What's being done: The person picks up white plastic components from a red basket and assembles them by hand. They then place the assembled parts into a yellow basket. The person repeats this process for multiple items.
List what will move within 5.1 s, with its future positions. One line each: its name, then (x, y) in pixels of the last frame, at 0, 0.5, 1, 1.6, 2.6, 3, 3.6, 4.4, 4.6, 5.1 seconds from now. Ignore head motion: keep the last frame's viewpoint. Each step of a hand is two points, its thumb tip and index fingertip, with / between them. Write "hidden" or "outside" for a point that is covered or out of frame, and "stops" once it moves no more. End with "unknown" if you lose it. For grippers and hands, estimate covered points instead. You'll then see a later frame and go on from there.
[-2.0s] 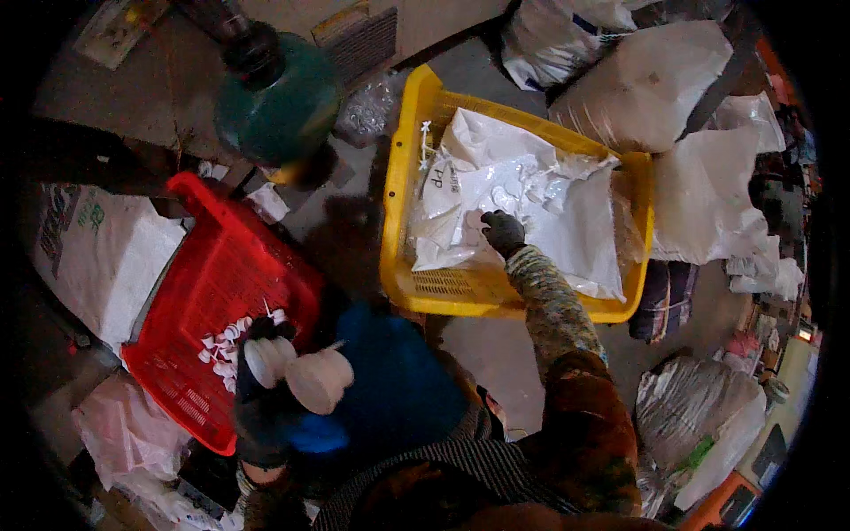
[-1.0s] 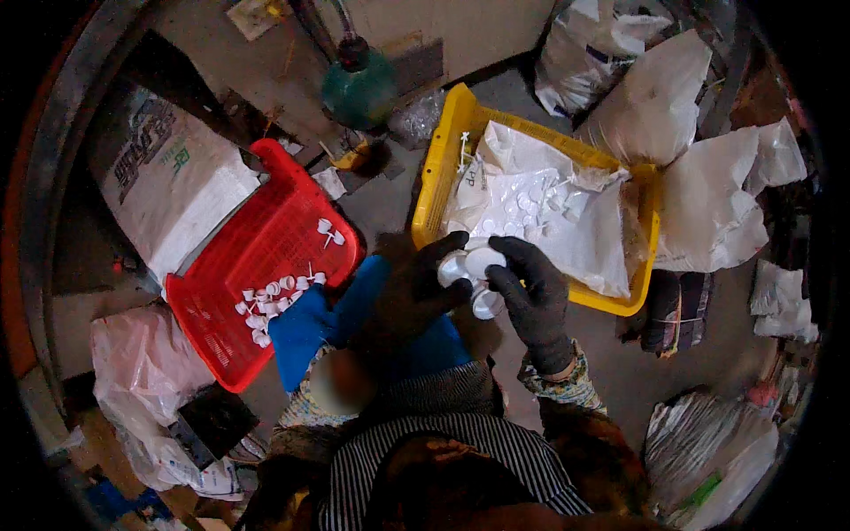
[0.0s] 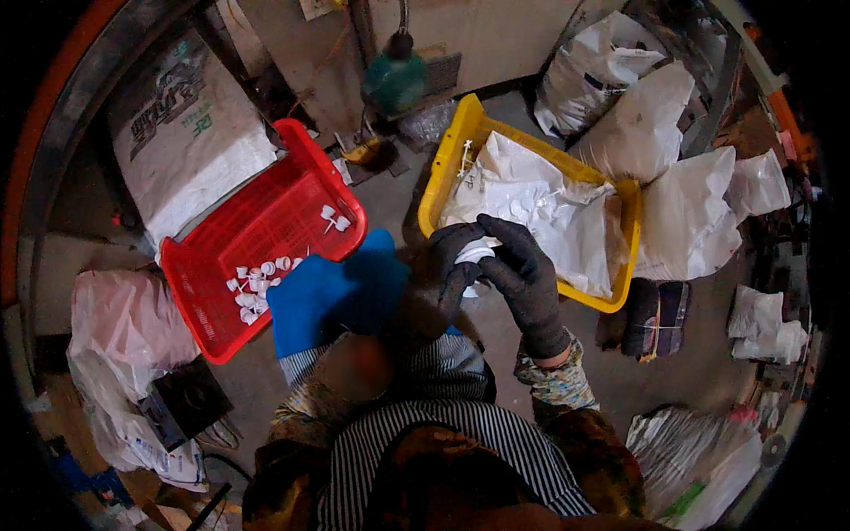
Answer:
white plastic cap pair on a sprue: (473, 265) (478, 267) (469, 237) (474, 234) (484, 227) (494, 218) (450, 238) (439, 246) (442, 230) (440, 240)
white round liner disc: hidden hidden hidden hidden hidden hidden hidden (498, 226) (509, 198) (454, 236)
left hand: (473, 268)/(476, 231) (476, 275)/(480, 243) (474, 254)/(455, 207) (466, 236)/(461, 213) (467, 226)/(474, 206) (477, 242)/(480, 211) (433, 239)/(438, 225) (444, 260)/(447, 246) (448, 256)/(450, 228) (453, 259)/(437, 207)
right hand: (486, 261)/(489, 217) (480, 273)/(474, 237) (499, 263)/(502, 225) (473, 252)/(491, 211) (488, 244)/(500, 219) (477, 249)/(485, 224) (441, 251)/(445, 228) (498, 230)/(498, 225) (513, 204)/(513, 194) (470, 236)/(471, 219)

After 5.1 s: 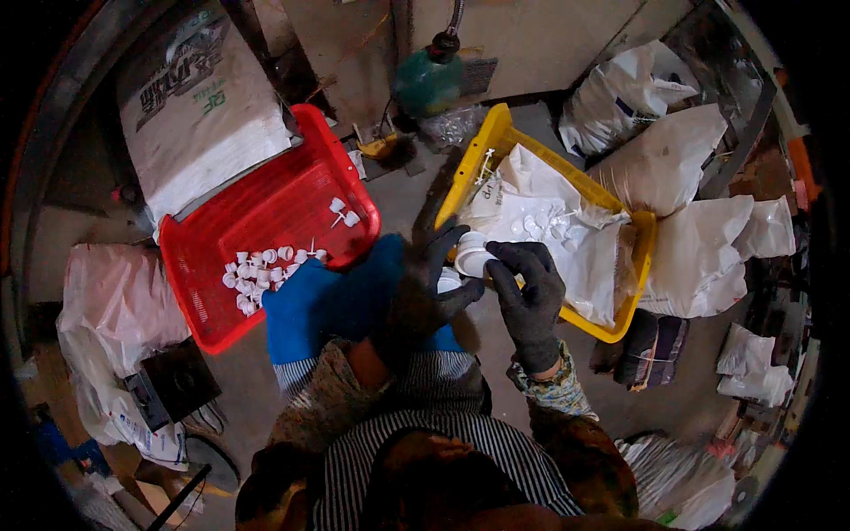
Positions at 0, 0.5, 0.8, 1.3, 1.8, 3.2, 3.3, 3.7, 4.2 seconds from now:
white plastic cap pair on a sprue: (461, 264) (463, 265) (469, 263) (462, 280) (459, 275) (453, 294) (453, 301) (451, 309) (449, 257)
left hand: (470, 282)/(461, 228) (469, 288)/(462, 232) (469, 284)/(466, 239) (461, 289)/(463, 254) (451, 284)/(452, 253) (470, 300)/(465, 270) (476, 312)/(477, 279) (453, 283)/(447, 254) (437, 266)/(434, 238)
right hand: (493, 265)/(498, 247) (483, 268)/(488, 244) (478, 265)/(474, 229) (471, 290)/(467, 245) (467, 287)/(454, 254) (458, 295)/(449, 244) (456, 308)/(450, 255) (449, 278)/(445, 235) (469, 290)/(469, 254)

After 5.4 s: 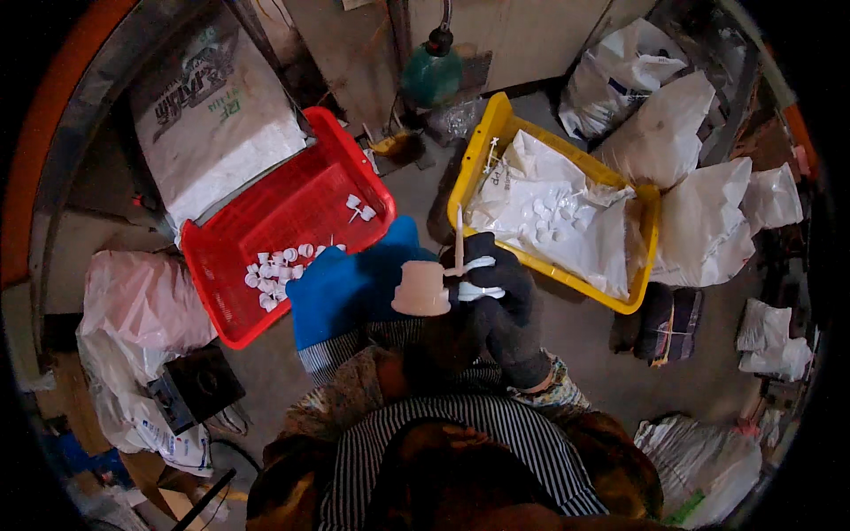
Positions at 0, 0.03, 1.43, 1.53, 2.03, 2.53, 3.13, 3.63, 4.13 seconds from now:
white plastic cap pair on a sprue: (449, 281) (448, 285) (445, 248) (441, 248) (394, 290) (305, 285) hidden hidden hidden
left hand: (484, 318)/(491, 300) (485, 320)/(491, 302) (466, 259)/(468, 252) (465, 266)/(461, 253) (406, 313)/(372, 261) (311, 283)/(285, 251) (256, 268)/(253, 265) (275, 280)/(269, 274) (291, 244)/(281, 244)
right hand: (475, 302)/(473, 278) (472, 303)/(470, 279) (466, 283)/(465, 248) (470, 281)/(469, 246) (397, 312)/(389, 261) (315, 297)/(314, 259) (385, 212)/(382, 193) (535, 229)/(540, 224) (525, 223)/(530, 216)

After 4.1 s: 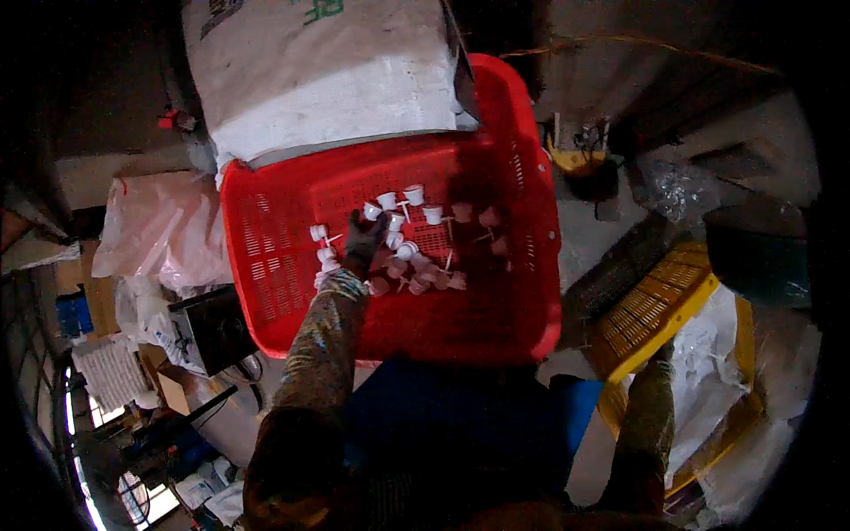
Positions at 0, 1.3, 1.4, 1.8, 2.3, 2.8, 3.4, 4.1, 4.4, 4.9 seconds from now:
white round liner disc: hidden hidden (628, 389) outside (415, 417) (419, 399) (408, 393) (406, 397) (424, 399) (437, 410)
white plastic cap pair on a sprue: hidden hidden hidden hidden (393, 241) (359, 260) hidden hidden hidden hidden
white plastic cap pair on a sprue: hidden hidden hidden hidden hidden hidden hidden (144, 255) (144, 255) (178, 251)
left hand: (380, 223)/(367, 212) (335, 285)/(329, 266) (344, 299)/(338, 279) (369, 287)/(361, 274) (415, 250)/(414, 241) (358, 279)/(355, 260) (359, 271)/(361, 261) (373, 162)/(364, 152) (303, 173)/(317, 167) (284, 189)/(290, 191)
right hand: (650, 320)/(659, 313) (661, 380)/(672, 364) (637, 405)/(640, 396) outside (426, 430)/(424, 407) (430, 414)/(434, 382) (413, 405)/(418, 371) (416, 408)/(418, 374) (437, 412)/(439, 379) (444, 422)/(460, 388)

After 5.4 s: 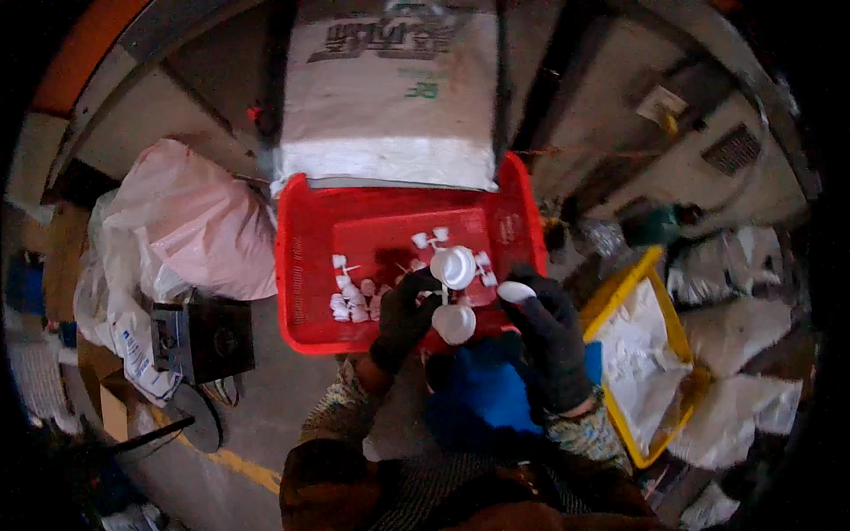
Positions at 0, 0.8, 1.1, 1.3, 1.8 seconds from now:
white round liner disc: (515, 292) (573, 427) (574, 426) (577, 419) hidden
white plastic cap pair on a sprue: (452, 295) (566, 427) stops
left hand: (437, 297)/(436, 284) (545, 414)/(561, 390) (570, 443)/(586, 393) (578, 443)/(595, 399) (571, 431)/(585, 406)
right hand: (521, 316)/(521, 295) (579, 431)/(583, 416) (583, 431)/(594, 416) (588, 423)/(595, 405) (585, 438)/(595, 394)

